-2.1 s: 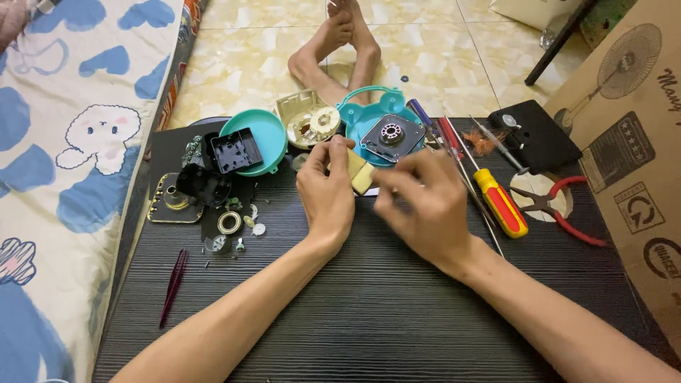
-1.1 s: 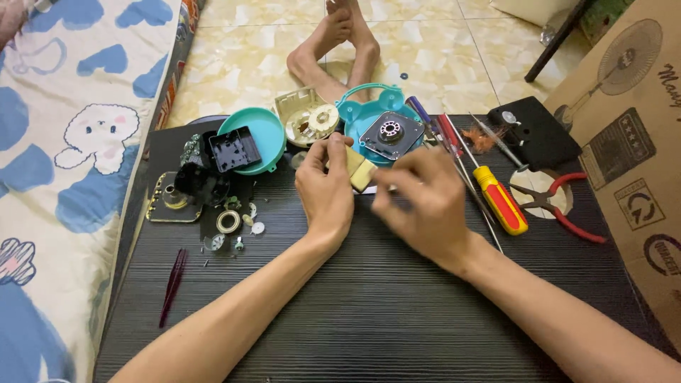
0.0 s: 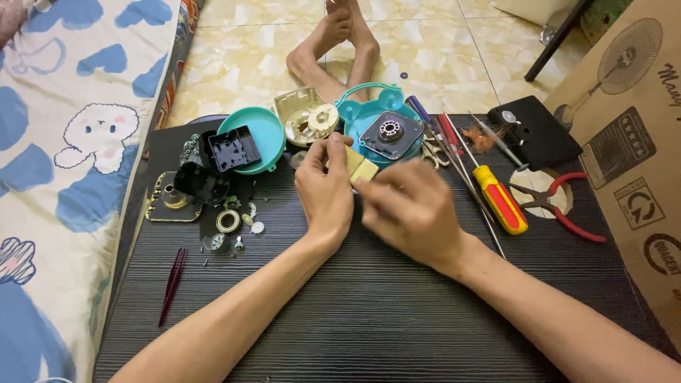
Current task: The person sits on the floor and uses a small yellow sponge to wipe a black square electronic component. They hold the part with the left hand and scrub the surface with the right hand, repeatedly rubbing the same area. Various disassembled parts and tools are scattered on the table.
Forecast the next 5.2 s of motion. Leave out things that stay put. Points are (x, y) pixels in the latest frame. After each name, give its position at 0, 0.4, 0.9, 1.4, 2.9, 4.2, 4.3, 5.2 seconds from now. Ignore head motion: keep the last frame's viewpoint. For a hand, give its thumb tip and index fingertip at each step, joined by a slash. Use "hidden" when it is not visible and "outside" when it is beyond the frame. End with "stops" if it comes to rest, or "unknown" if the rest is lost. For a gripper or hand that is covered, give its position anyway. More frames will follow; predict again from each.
left hand: (339, 134)/(355, 142) (342, 135)/(356, 141) (346, 134)/(358, 140) (338, 130)/(342, 145) (361, 143)/(372, 149) stops
right hand: (364, 200)/(357, 190) (369, 189)/(360, 183) (379, 182)/(368, 175) (390, 165)/(378, 162) (389, 167)/(378, 164) (382, 190)/(373, 185) (388, 181)/(378, 176) (385, 184)/(376, 180)

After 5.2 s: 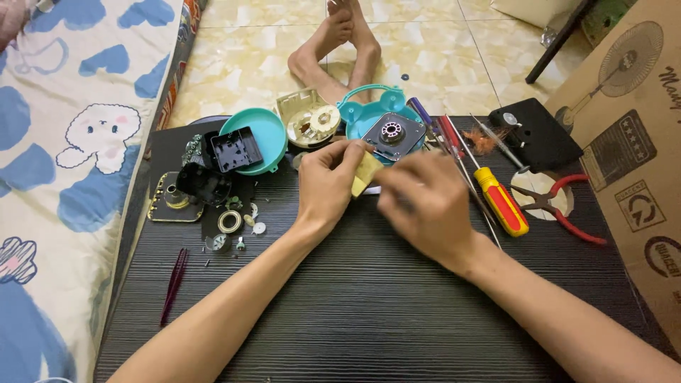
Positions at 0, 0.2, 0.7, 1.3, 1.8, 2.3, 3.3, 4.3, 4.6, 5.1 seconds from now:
right hand: (387, 182)/(378, 178) (386, 184)/(379, 178) (377, 191)/(370, 185) (377, 193)/(370, 187) (384, 180)/(379, 178) (372, 196)/(368, 193) (370, 194)/(365, 192) (377, 188)/(372, 188) (385, 179)/(380, 179) (378, 190)/(372, 188)

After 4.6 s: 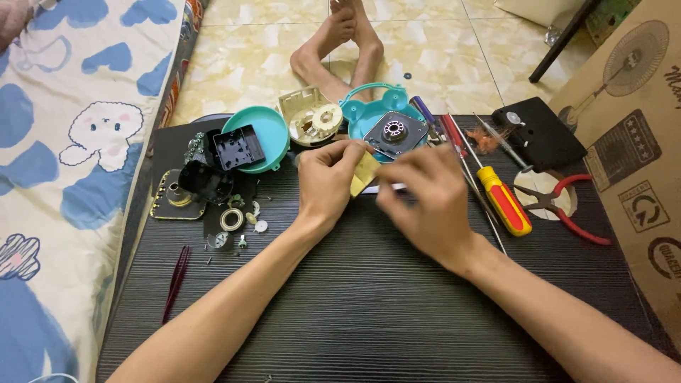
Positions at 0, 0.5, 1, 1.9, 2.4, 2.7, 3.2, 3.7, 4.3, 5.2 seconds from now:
right hand: (384, 179)/(379, 178) (377, 189)/(370, 188) (383, 174)/(377, 173) (378, 186)/(368, 181) (378, 184)/(371, 183) (381, 173)/(375, 173) (372, 190)/(367, 190) (381, 170)/(373, 168) (379, 168)/(373, 166) (373, 187)/(365, 185)

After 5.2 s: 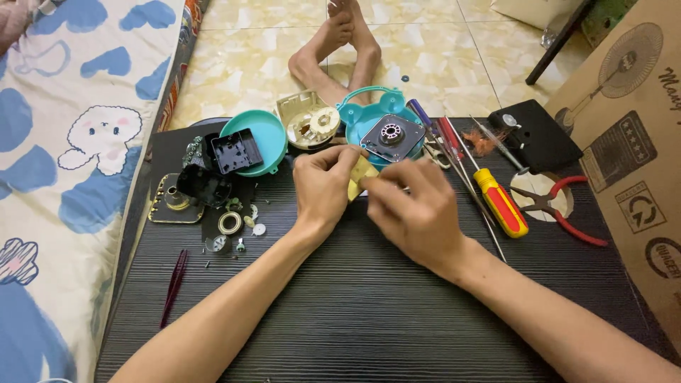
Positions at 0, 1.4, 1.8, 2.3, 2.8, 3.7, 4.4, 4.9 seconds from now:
small dark metal piece: hidden hidden hidden hidden hidden (380, 169) (371, 174) (364, 177)
right hand: (372, 189)/(363, 187) (376, 183)/(368, 179) (375, 181)/(365, 178) (378, 174)/(363, 169) (375, 182)/(370, 168) (381, 170)/(383, 176) (378, 178)/(361, 172) (370, 186)/(363, 181)

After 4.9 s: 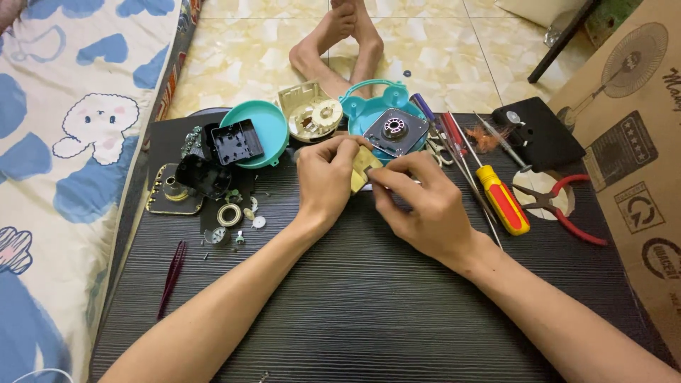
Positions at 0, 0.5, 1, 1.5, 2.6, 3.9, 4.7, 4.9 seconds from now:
left hand: (354, 143)/(372, 144) (353, 148)/(380, 143) (345, 123)/(380, 153) (347, 126)/(382, 155) stops
right hand: (375, 180)/(368, 176) (382, 175)/(372, 172) (382, 179)/(370, 174) (385, 169)/(375, 171) (379, 178)/(365, 183) (388, 171)/(376, 175) (390, 170)/(379, 169) (391, 167)/(379, 167)

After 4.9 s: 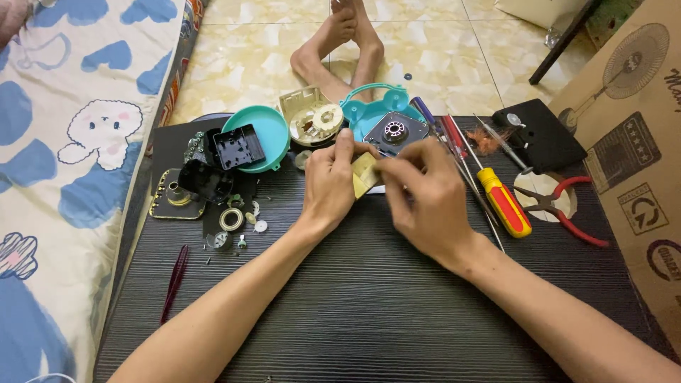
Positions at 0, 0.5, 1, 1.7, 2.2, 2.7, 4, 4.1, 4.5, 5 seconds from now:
right hand: (388, 169)/(377, 169) (377, 188)/(365, 191) (389, 166)/(376, 165) (375, 181)/(360, 185) (378, 175)/(363, 178) (382, 163)/(371, 166) (384, 172)/(372, 174) (381, 177)/(366, 181) (379, 182)/(361, 186) (385, 164)/(371, 169)

